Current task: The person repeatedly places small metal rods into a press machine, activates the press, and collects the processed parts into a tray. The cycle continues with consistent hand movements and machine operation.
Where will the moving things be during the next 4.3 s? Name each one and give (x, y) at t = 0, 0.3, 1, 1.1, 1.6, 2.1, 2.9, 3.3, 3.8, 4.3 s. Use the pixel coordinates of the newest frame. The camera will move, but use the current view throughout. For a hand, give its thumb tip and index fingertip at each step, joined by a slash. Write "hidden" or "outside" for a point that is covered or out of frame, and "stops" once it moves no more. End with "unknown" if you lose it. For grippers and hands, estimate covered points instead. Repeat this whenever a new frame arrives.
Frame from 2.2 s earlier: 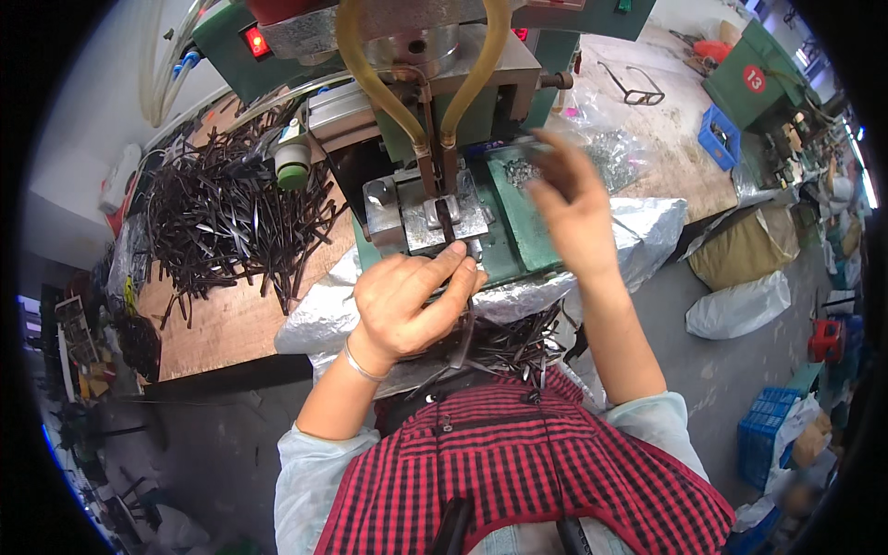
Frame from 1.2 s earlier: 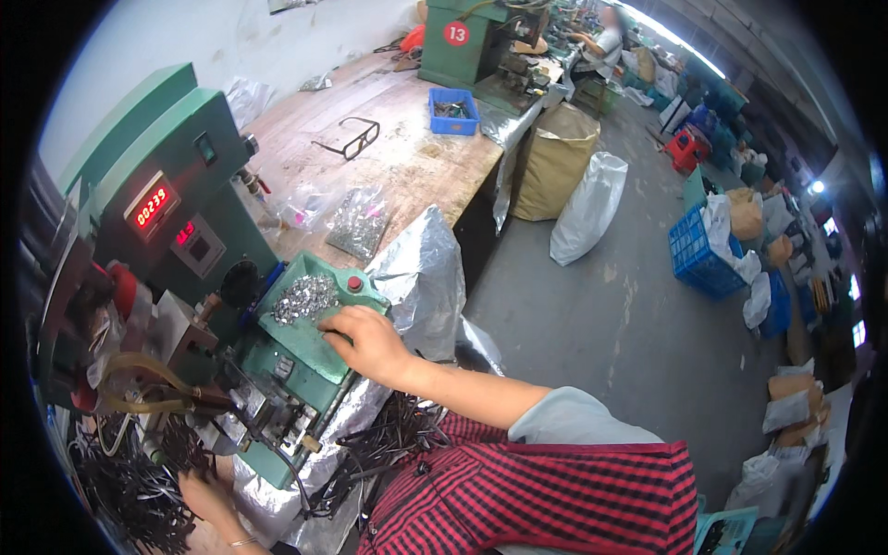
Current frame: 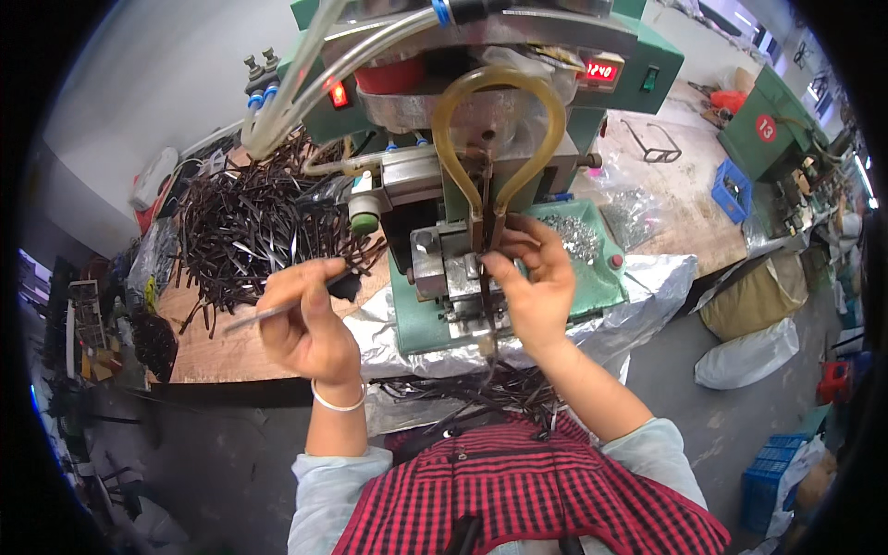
dark eyeglass temple arm: (302, 296) (462, 328) (494, 330) (493, 325) (501, 327) (501, 327) hidden hidden hidden hidden
dark eyeglass temple arm: hidden hidden hidden hidden hidden hidden (357, 326) (492, 330) stops
left hand: (314, 284)/(315, 275) (476, 334)/(469, 331) (496, 333)/(501, 323) (481, 354)/(490, 340) (348, 273)/(347, 272) (346, 247)/(346, 239) (380, 315)/(370, 300) (501, 323)/(497, 319) (479, 341)/(489, 329) (338, 243)/(331, 240)
right hand: (489, 258)/(512, 217) (520, 274)/(525, 232) (566, 272)/(567, 257) (564, 269)/(566, 258) (574, 259)/(573, 248) (575, 273)/(576, 264) (486, 272)/(509, 219) (605, 234)/(622, 196) (568, 270)/(576, 265) (572, 259)/(572, 251)

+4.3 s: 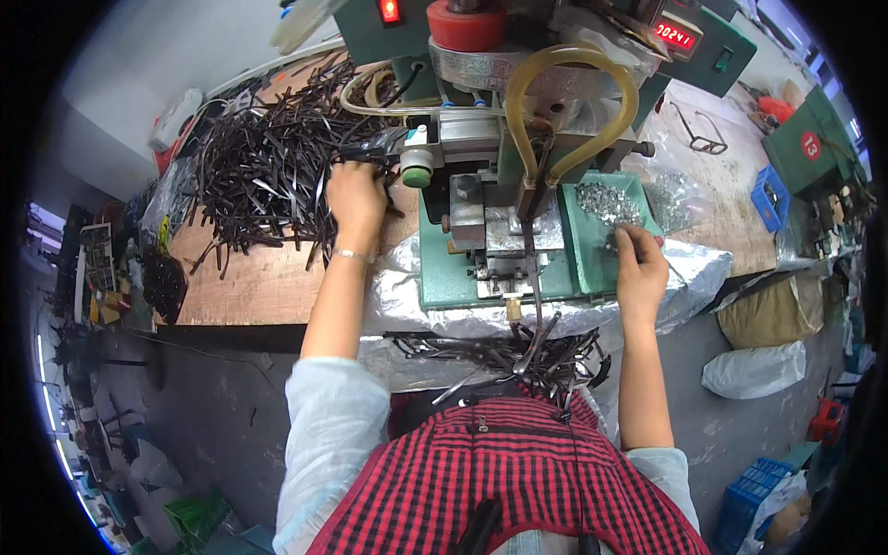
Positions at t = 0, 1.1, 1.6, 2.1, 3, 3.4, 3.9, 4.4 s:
dark eyeglass temple arm: hidden (370, 197) (545, 297) (542, 300) (540, 293) (540, 293) (540, 293) hidden
dark eyeglass temple arm: hidden hidden hidden hidden (337, 176) (360, 175) (365, 242) (537, 296)
left hand: (370, 180)/(364, 176) (369, 192)/(376, 194) (542, 285)/(543, 280) (535, 293)/(539, 277) (337, 189)/(330, 191) (369, 179)/(369, 175) (397, 221)/(390, 210) (540, 284)/(548, 285)
right hand: (618, 232)/(619, 223) (544, 214)/(572, 180) (607, 215)/(623, 165) (617, 248)/(624, 247) (661, 287)/(663, 278) (581, 209)/(584, 191) (537, 215)/(571, 167) (652, 221)/(667, 198)

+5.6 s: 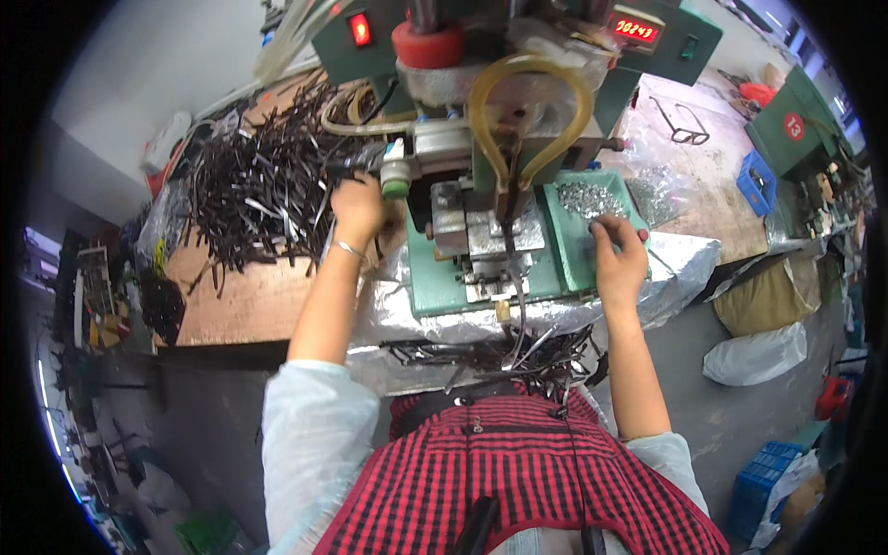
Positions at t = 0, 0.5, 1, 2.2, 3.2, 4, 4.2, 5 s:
dark eyeglass temple arm: hidden (356, 195) (350, 180) (522, 302) (522, 302) hidden hidden hidden
dark eyeglass temple arm: hidden hidden hidden hidden (336, 182) (522, 298) stops
left hand: (373, 190)/(364, 185) (360, 198)/(366, 198) (378, 182)/(375, 176) (346, 181)/(351, 169) (344, 187)/(343, 186) (531, 284)/(528, 279) (530, 282)/(530, 277) (352, 226)/(350, 221)
right hand: (602, 230)/(603, 225) (561, 216)/(562, 202) (517, 226)/(542, 177) (594, 230)/(596, 223) (548, 217)/(553, 196) (618, 208)/(636, 171) (626, 249)/(632, 231) (593, 237)/(594, 226)

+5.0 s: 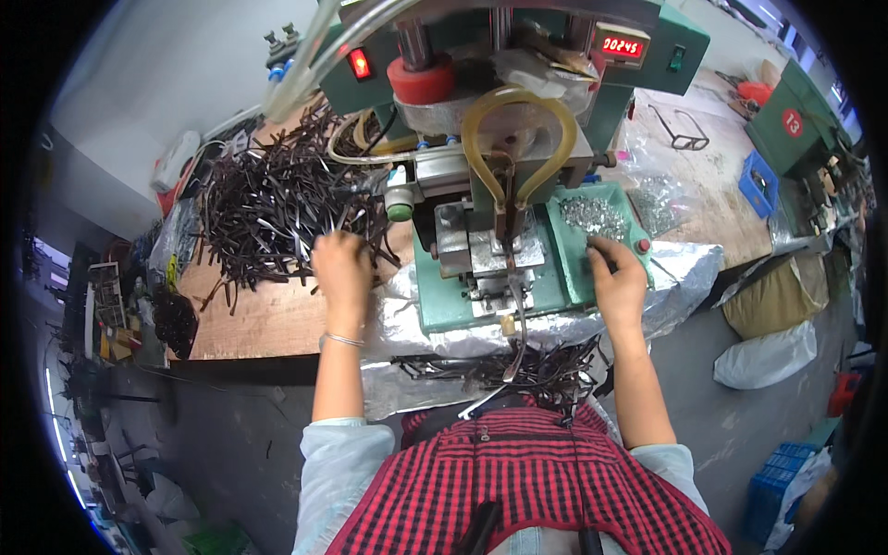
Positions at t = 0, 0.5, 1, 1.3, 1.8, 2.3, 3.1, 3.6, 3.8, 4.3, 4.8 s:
dark eyeglass temple arm: hidden (344, 223) (369, 240) (369, 279) (528, 308) (523, 311) (527, 307) (527, 307) (527, 307) (527, 307) hidden
dark eyeglass temple arm: hidden hidden hidden hidden hidden hidden (310, 233) (348, 207) (370, 248) (327, 280) (341, 332)
left hand: (362, 242)/(361, 237) (350, 213)/(343, 217) (374, 231)/(377, 241) (358, 272)/(366, 262) (530, 311)/(529, 306) (514, 327)/(520, 311) (323, 245)/(316, 247) (365, 211)/(359, 218) (381, 239)/(383, 242) (337, 269)/(342, 259) (423, 323)/(409, 298)
right hand: (595, 249)/(596, 238) (628, 277)/(629, 267) (530, 231)/(538, 211) (522, 243)/(543, 193) (622, 255)/(617, 228) (594, 245)/(600, 242) (633, 281)/(635, 272) (585, 256)/(585, 242) (532, 233)/(543, 205) (583, 226)/(588, 205) (614, 276)/(616, 268)

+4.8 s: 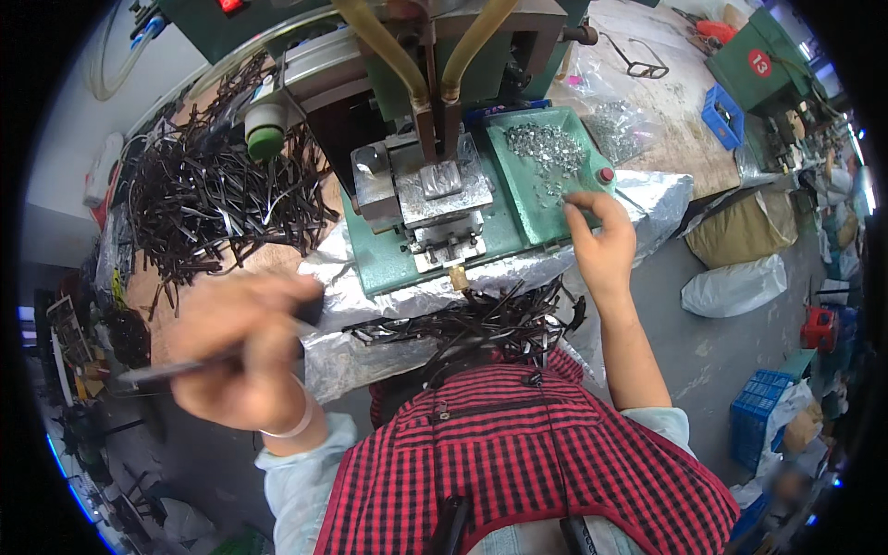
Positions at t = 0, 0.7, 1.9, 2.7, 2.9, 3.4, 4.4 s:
dark eyeglass temple arm: (229, 354) (237, 238) (244, 251) (284, 233) (388, 282) (451, 258) (411, 264)
left hand: (329, 315)/(301, 288) (251, 204)/(249, 177) (242, 240)/(237, 220) (304, 216)/(281, 204) (410, 290)/(393, 279) (462, 248)/(465, 245) (254, 193)/(248, 183)
right hand: (570, 208)/(572, 199) (555, 189)/(559, 186) (448, 175)/(474, 125) (453, 205)/(465, 122) (521, 183)/(516, 114) (578, 169)/(582, 149) (529, 155)/(531, 146)

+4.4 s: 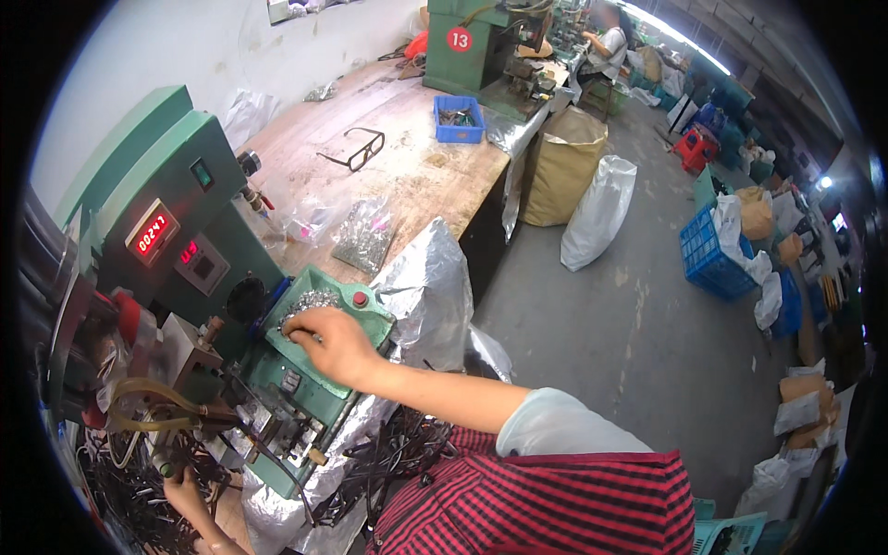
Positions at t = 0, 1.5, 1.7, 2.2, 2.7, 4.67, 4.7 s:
dark eyeglass temple arm: hidden (318, 443) (316, 441) (325, 424) (325, 424) hidden hidden
left hand: (184, 473)/(175, 468) (293, 448)/(282, 451) (294, 441)/(285, 446) (255, 505)/(240, 497) (203, 506)/(195, 500) (265, 428)/(295, 434) (270, 433)/(300, 436)
right hand: (297, 340)/(294, 331) (273, 348)/(256, 310) (343, 293)/(338, 271) (357, 327)/(357, 319) (339, 327)/(333, 320) (348, 336)/(345, 327) (347, 337)/(345, 328)

